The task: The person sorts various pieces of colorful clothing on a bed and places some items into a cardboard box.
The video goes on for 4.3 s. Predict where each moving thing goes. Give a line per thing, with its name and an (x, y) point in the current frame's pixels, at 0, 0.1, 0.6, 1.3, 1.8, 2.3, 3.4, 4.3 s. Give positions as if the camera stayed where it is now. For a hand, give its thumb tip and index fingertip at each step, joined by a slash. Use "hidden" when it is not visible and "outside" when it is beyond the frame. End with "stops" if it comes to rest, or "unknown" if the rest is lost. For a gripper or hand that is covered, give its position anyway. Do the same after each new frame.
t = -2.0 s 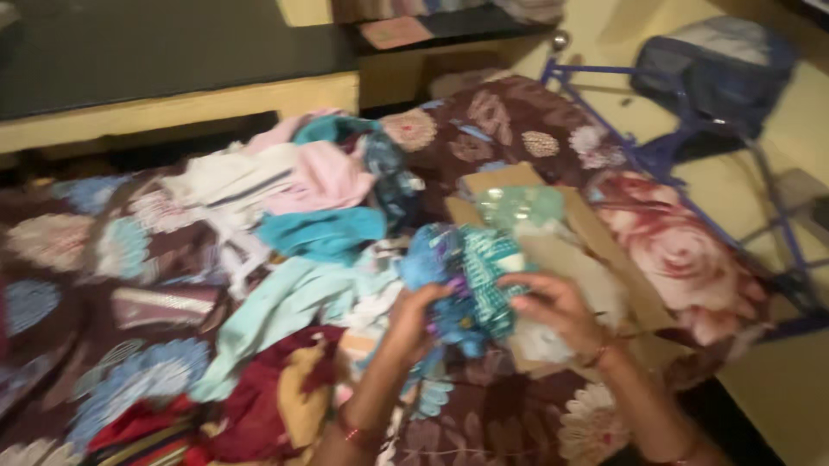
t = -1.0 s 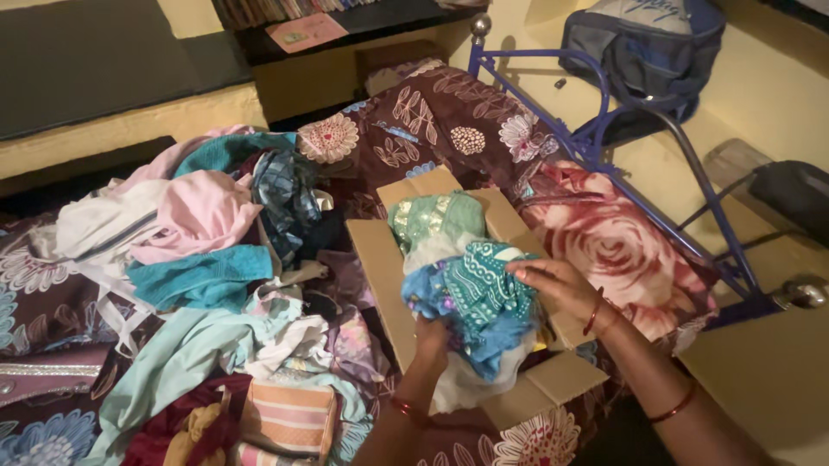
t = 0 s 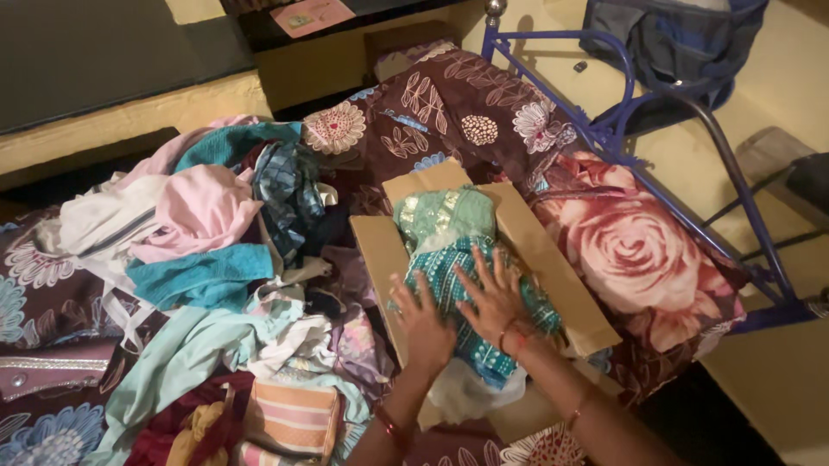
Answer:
teal patterned and blue cloth bundle: (477, 300) (476, 300) (488, 304) (474, 297) (492, 293) (495, 288) (522, 282) (522, 282)
white garment with dark stripe: (110, 220) (110, 220) (110, 220) (110, 220) (110, 220) (110, 220) (110, 220) (216, 211)
light pink garment: (201, 211) (201, 211) (201, 211) (201, 211) (201, 211) (201, 211) (201, 211) (249, 166)
turquoise cloth: (201, 277) (201, 277) (201, 277) (201, 277) (201, 277) (201, 277) (201, 277) (306, 262)
left hand: (452, 318)/(415, 274) (477, 346)/(446, 284) (485, 342)/(464, 298) (477, 378)/(460, 306) (469, 378)/(472, 301) (472, 333)/(470, 295) (317, 395)/(266, 333) (204, 404)/(147, 375)
right hand: (462, 303)/(463, 266) (465, 317)/(472, 272) (482, 343)/(501, 295) (477, 329)/(488, 279) (504, 371)/(494, 295) (504, 348)/(495, 295) (331, 321)/(333, 263) (347, 233)/(351, 229)

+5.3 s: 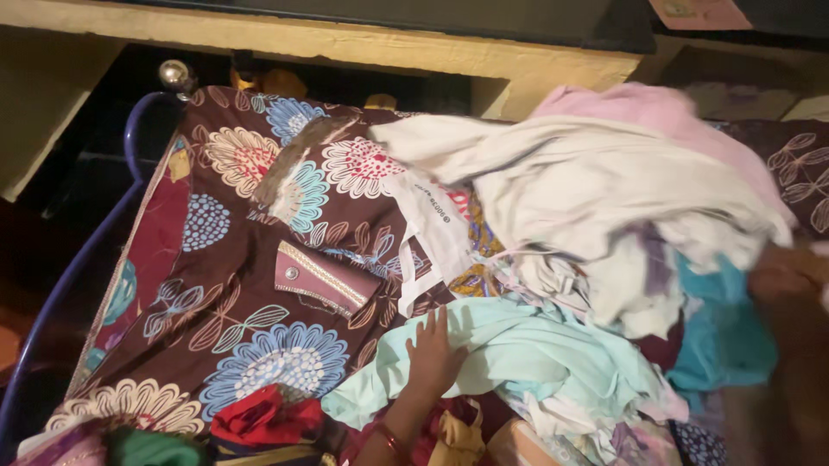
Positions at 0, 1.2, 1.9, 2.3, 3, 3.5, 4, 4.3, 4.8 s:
mustard and purple patterned cloth: (477, 246) (444, 416) outside outside outside outside outside outside outside
light pink garment: (661, 123) (702, 147) stops
turquoise cloth: (719, 330) (689, 358) stops
left hand: (467, 353)/(439, 308) outside outside outside outside outside outside outside outside
right hand: (703, 266)/(699, 261) (436, 429)/(434, 412) outside outside outside outside outside outside outside

